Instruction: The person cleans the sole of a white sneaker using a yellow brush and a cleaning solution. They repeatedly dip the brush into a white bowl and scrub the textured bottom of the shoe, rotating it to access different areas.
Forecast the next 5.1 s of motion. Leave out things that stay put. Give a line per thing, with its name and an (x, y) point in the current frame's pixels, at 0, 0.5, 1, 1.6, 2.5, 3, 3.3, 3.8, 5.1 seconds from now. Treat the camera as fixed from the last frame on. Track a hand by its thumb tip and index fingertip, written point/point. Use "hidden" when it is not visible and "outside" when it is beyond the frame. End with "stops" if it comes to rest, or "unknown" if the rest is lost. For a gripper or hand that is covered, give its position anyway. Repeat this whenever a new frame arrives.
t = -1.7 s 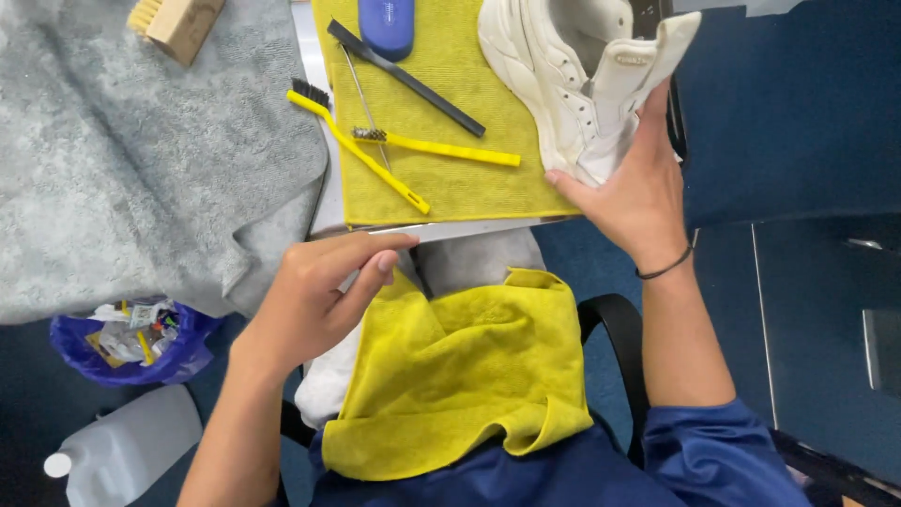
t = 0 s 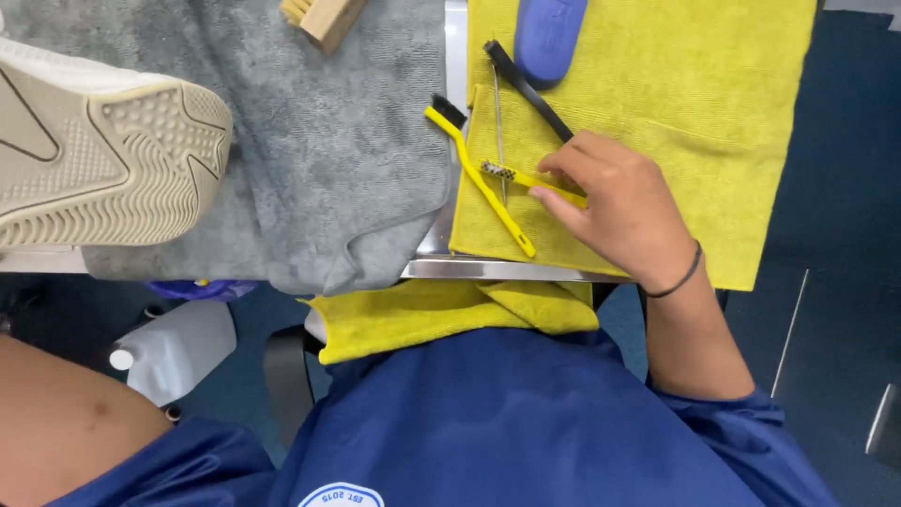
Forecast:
yellow brush with metal bristles: (542, 186) (545, 119) outside outside (138, 23) (128, 36) (179, 107) (166, 105) (257, 15)
right hand: (537, 191)/(548, 176) (556, 115)/(552, 122) outside outside (37, 25)/(191, 78) (47, 33)/(210, 108) (82, 82)/(210, 127) (54, 84)/(199, 135) (145, 57)/(304, 109)

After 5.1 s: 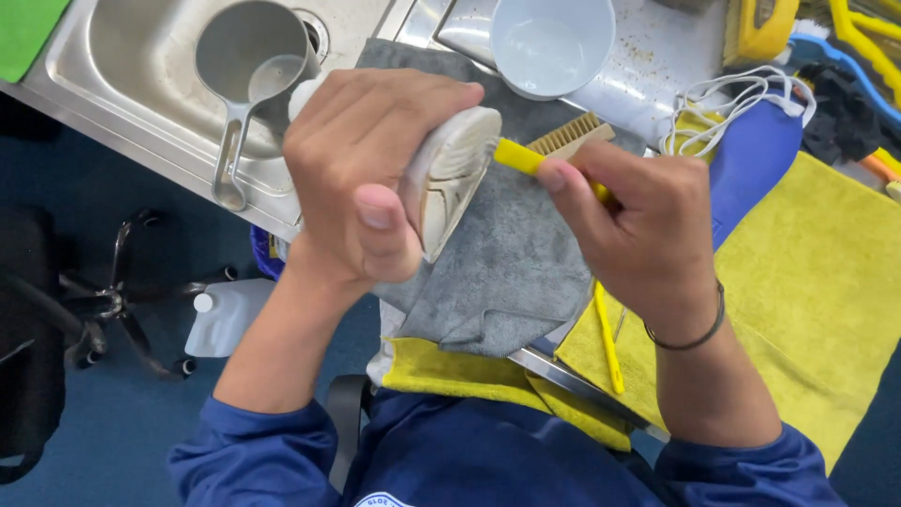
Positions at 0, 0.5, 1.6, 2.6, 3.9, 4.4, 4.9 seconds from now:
white sneaker: (443, 183) (452, 175) (464, 160) (446, 155) (416, 124) (415, 137) (422, 149)
yellow brush with metal bristles: (584, 183) (545, 220) (538, 205) (503, 215) hidden (502, 142) (498, 139)
left hand: (380, 212)/(478, 114) (372, 208)/(473, 104) (402, 209)/(480, 93) (346, 160)/(441, 74) (339, 17)/(411, 56) (336, 23)/outside (333, 31)/(363, 45)
right hand: (533, 187)/(572, 232) (500, 203)/(539, 245) (501, 199)/(546, 238) (469, 211)/(521, 248) unknown

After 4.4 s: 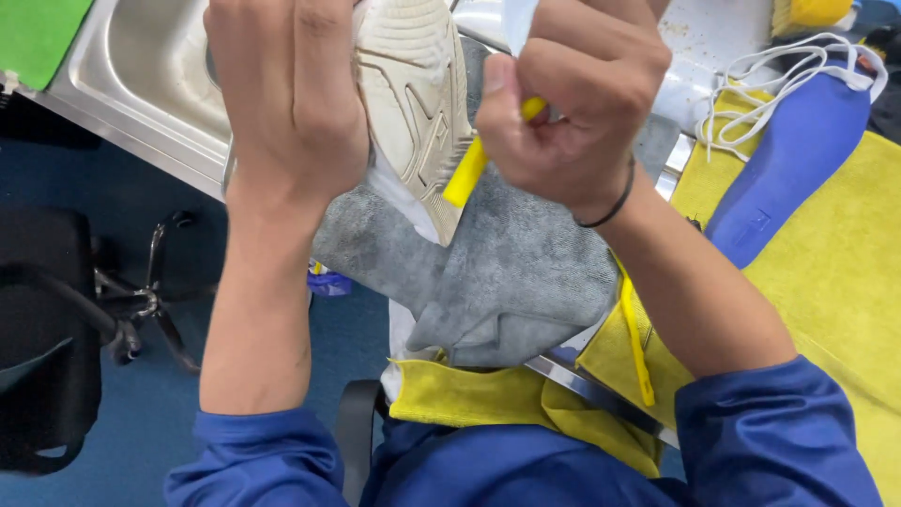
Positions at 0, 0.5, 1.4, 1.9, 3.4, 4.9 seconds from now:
white sneaker: (412, 120) (420, 132) (408, 121) (392, 129) (427, 153) (369, 222)
yellow brush with metal bristles: (514, 124) (508, 121) (497, 115) (464, 158) (522, 157) (649, 54)
left hand: outside outside/(351, 15) (313, 3)/(388, 47) (328, 25)/(381, 41) (340, 59)/(417, 55) (298, 52)/(359, 126)

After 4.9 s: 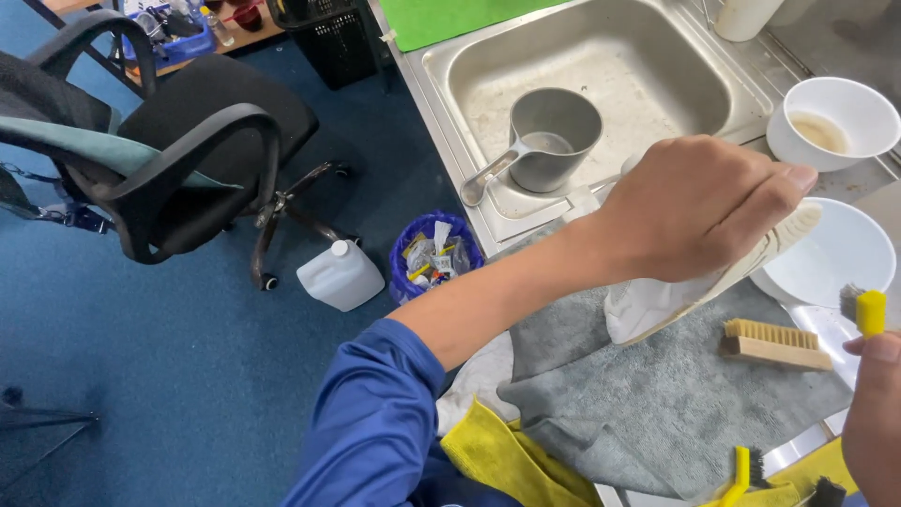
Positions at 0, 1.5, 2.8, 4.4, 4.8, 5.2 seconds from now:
yellow brush with metal bristles: (873, 327) (891, 350) hidden hidden hidden hidden
left hand: (802, 176)/(724, 226) (812, 180)/(734, 228) (822, 195)/(742, 233) (810, 217)/(751, 218) (818, 223)/(763, 224) (829, 199)/(760, 243)
right hand: (893, 333)/(854, 349) (892, 350)/(870, 372) unknown

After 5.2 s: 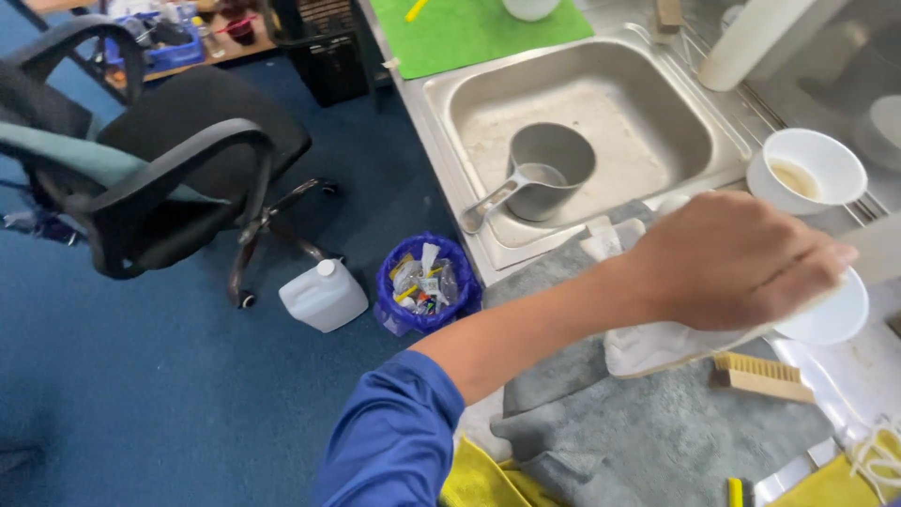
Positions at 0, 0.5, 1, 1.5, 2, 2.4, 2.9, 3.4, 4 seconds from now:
white sneaker: (697, 335) (778, 281) (778, 271) (765, 294) (762, 293) (763, 301) (771, 312) (781, 314) (769, 317)
yellow brush with metal bristles: hidden outside (858, 327) (811, 346) (758, 339) (753, 352) (769, 344) (772, 374) (767, 358)
left hand: (840, 265)/(767, 298) (814, 208)/(779, 246) (822, 196)/(783, 239) (816, 206)/(792, 240) (809, 207)/(778, 237) (806, 218)/(777, 251) (819, 231)/(787, 262) (832, 238)/(799, 266) (817, 244)/(786, 267)

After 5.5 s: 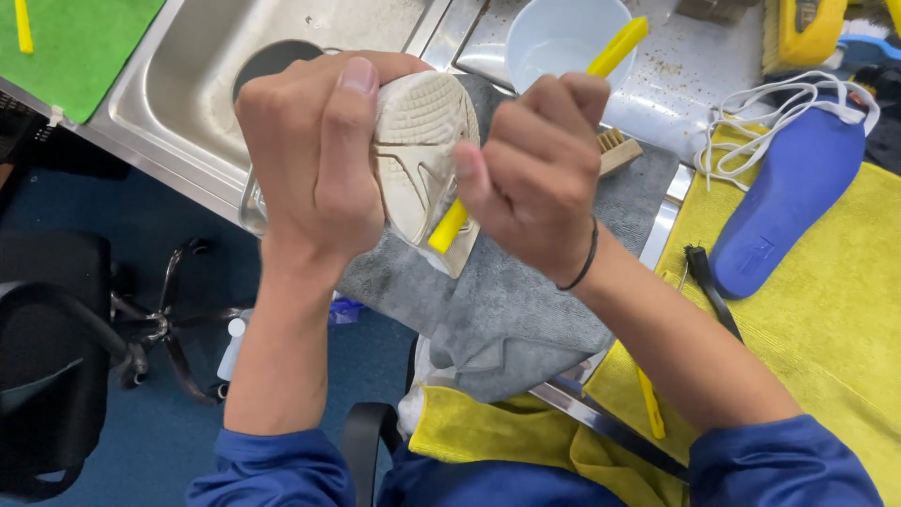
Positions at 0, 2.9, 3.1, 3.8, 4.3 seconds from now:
white sneaker: (422, 169) (457, 182) (455, 188) (436, 209) (437, 182)
yellow brush with metal bristles: (528, 141) hidden hidden hidden (605, 93)
left hand: (356, 76)/(430, 89) (457, 56)/(439, 64) (458, 60)/(426, 70) (435, 63)/(429, 99) (414, 44)/(456, 29)

